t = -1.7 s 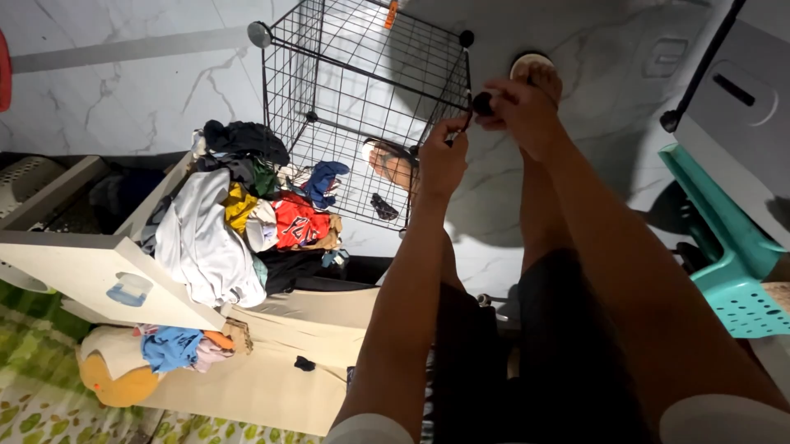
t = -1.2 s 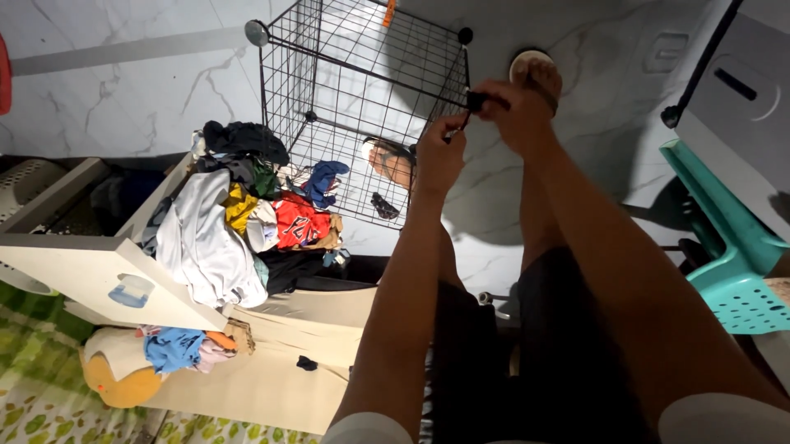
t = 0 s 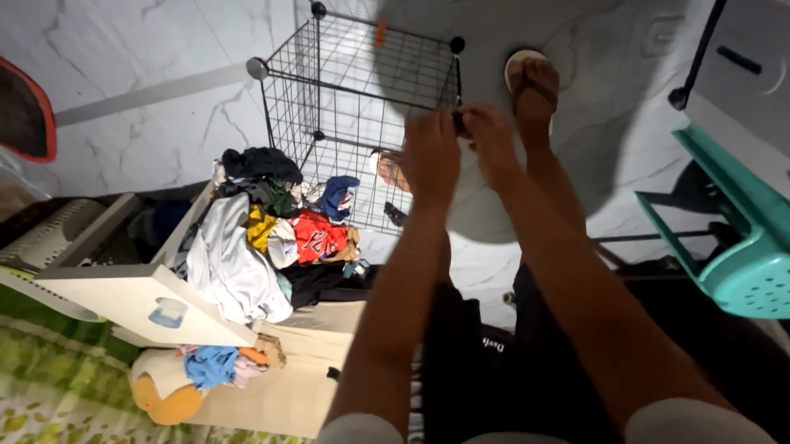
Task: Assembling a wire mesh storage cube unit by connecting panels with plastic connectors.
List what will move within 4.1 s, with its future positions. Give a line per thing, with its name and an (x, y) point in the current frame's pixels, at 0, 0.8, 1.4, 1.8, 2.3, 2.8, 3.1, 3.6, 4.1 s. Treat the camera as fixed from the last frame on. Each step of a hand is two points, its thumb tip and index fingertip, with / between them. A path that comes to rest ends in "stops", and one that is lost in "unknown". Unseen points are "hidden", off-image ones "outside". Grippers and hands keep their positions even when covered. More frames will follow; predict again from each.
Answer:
round black plastic connector: (459, 122) (464, 129) (470, 128) (473, 128) (474, 126) (476, 126) (474, 133) (469, 137) (470, 120)
left hand: (449, 121)/(445, 118) (445, 118)/(448, 117) (459, 114)/(463, 118) (460, 116)/(462, 119) (463, 118)/(463, 117) (469, 117)/(463, 118) (464, 117)/(465, 118) (466, 117)/(455, 110) (459, 112)/(455, 105)
right hand: (471, 114)/(463, 112) (472, 127)/(466, 120) (481, 129)/(474, 120) (485, 126)/(476, 120) (485, 130)/(477, 118) (490, 124)/(480, 120) (487, 131)/(479, 126) (476, 139)/(470, 134) (483, 121)/(470, 110)

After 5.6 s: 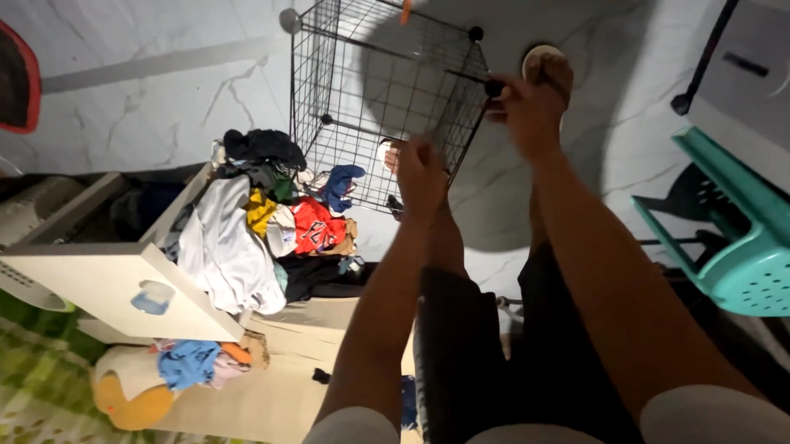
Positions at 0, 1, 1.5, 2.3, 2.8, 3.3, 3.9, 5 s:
black wire mesh cube: (383, 99) (390, 103) (397, 112) (396, 126) stops
round black plastic connector: (492, 88) (492, 86) (492, 86) (495, 108) (496, 110) (503, 102) (497, 109) (498, 102)
left hand: (434, 151)/(427, 141) (456, 178)/(450, 165) (436, 175)/(433, 165) (491, 137)/(492, 138) (481, 122)/(481, 122) (479, 123)/(484, 120) (472, 121)/(470, 122) (471, 119)/(470, 120)
right hand: (503, 92)/(491, 79) (520, 92)/(513, 67) (527, 90)/(522, 68) (499, 112)/(496, 87) (500, 114)/(489, 94) (501, 107)/(490, 93) (498, 110)/(491, 89) (497, 116)/(497, 88)

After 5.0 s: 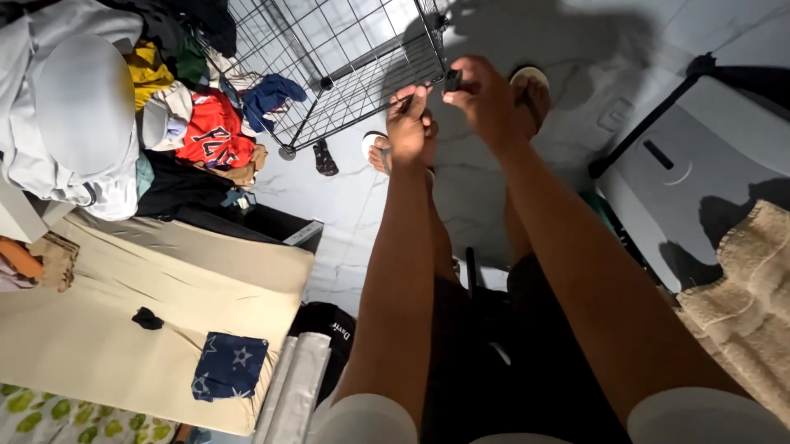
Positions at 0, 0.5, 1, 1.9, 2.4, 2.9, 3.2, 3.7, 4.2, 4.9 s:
black wire mesh cube: (331, 52) (332, 53) (332, 55) (329, 54) (331, 55) (331, 55) (331, 55) (328, 56) (329, 55) (354, 32)
left hand: (418, 89)/(416, 89) (422, 89)/(419, 86) (425, 88)/(422, 88) (423, 86)/(421, 86) (423, 87)/(421, 85) (424, 88)/(422, 86) (425, 87)/(422, 87) (427, 99)/(426, 92) (422, 91)/(419, 91) (444, 40)/(451, 15)
right hand: (445, 96)/(456, 66) (447, 100)/(461, 72) (462, 81)/(457, 74) (459, 92)/(461, 60) (460, 84)/(453, 63) (460, 90)/(460, 79) (459, 81)/(458, 67) (463, 84)/(454, 66) (455, 84)/(454, 67) (440, 88)/(454, 75)

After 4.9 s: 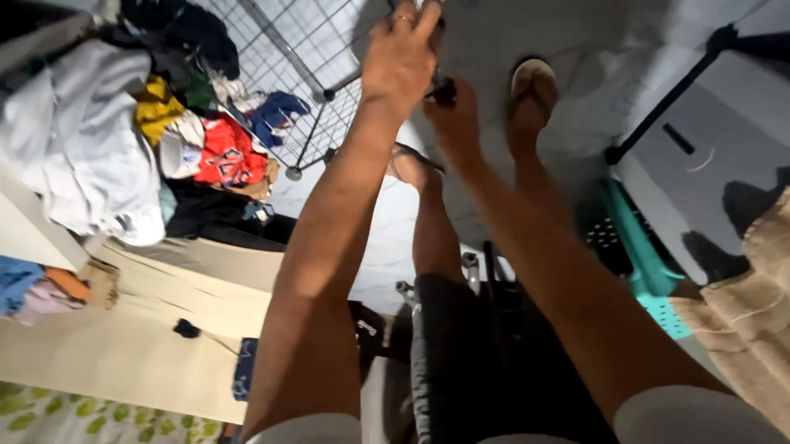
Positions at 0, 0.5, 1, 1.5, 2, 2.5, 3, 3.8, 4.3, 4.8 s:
black wire mesh cube: (333, 59) (327, 39) (345, 87) (338, 79) (334, 73) (337, 75) (335, 85) (324, 88) (321, 92) (314, 88)
round black plastic connector: (444, 91) (454, 75) (466, 40) (470, 33) (468, 41) (468, 49) (446, 98) (421, 197) (421, 196) (417, 191)
left hand: (421, 56)/(426, 31) (417, 49)/(409, 46) (413, 52)/(418, 34) (421, 37)/(430, 31) (423, 35)/(425, 34) (437, 47)/(437, 25) (430, 98)/(425, 93) (402, 209)/(391, 189) (400, 204)/(392, 188) (394, 197)/(392, 181)
right hand: (426, 100)/(438, 85) (442, 81)/(455, 67) (456, 58)/(476, 27) (459, 45)/(476, 24) (457, 50)/(474, 38) (471, 47)/(464, 35) (455, 110)/(459, 79) (428, 209)/(436, 198) (411, 211)/(426, 193) (402, 198)/(419, 186)

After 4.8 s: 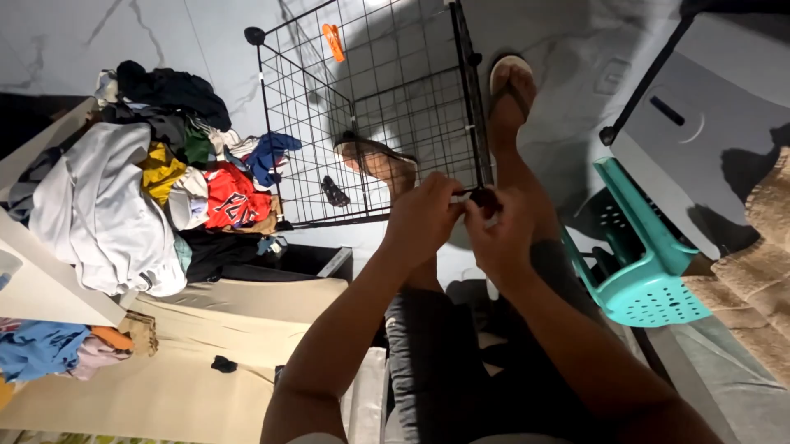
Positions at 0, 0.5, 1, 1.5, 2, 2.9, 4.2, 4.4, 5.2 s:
black wire mesh cube: (374, 109) (371, 108) (372, 106) (372, 105) (373, 105) (376, 105) (395, 107) (393, 106) (347, 138)
round black plastic connector: (484, 197) (484, 199) (483, 196) (487, 192) (486, 191) (487, 193) (582, 156) (583, 130) (412, 142)
left hand: (462, 206)/(458, 191) (467, 211)/(456, 191) (470, 205)/(460, 190) (477, 204)/(463, 191) (479, 209)/(462, 188) (481, 206)/(463, 189) (498, 143)/(488, 132) (481, 95)/(476, 85) (357, 159)/(350, 162)
right hand: (468, 206)/(485, 192) (473, 203)/(485, 193) (492, 203)/(500, 194) (495, 200)/(503, 190) (496, 205)/(505, 195) (496, 204)/(500, 192) (598, 164)/(594, 144) (597, 142)/(598, 136) (424, 140)/(417, 129)

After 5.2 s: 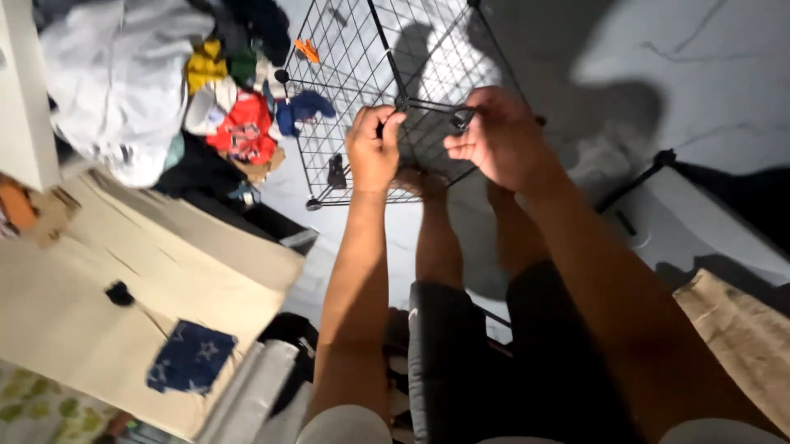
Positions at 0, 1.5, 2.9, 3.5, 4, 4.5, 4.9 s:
black wire mesh cube: (401, 89) (330, 107) (335, 111) (335, 108) (349, 107) (368, 107) (382, 99)
round black plastic connector: (460, 118) (415, 126) (416, 140) (423, 137) (453, 117) (478, 91) (486, 89)
left hand: (399, 114)/(392, 114) (391, 146)/(384, 143) (402, 150)/(393, 147) (407, 149)/(396, 147) (406, 127)/(405, 126) (439, 74)/(439, 67) (453, 74)/(455, 64)
right hand: (472, 121)/(471, 108) (423, 144)/(416, 113) (428, 156)/(418, 124) (429, 154)/(428, 123) (465, 128)/(465, 104) (487, 94)/(478, 89) (497, 93)/(488, 82)

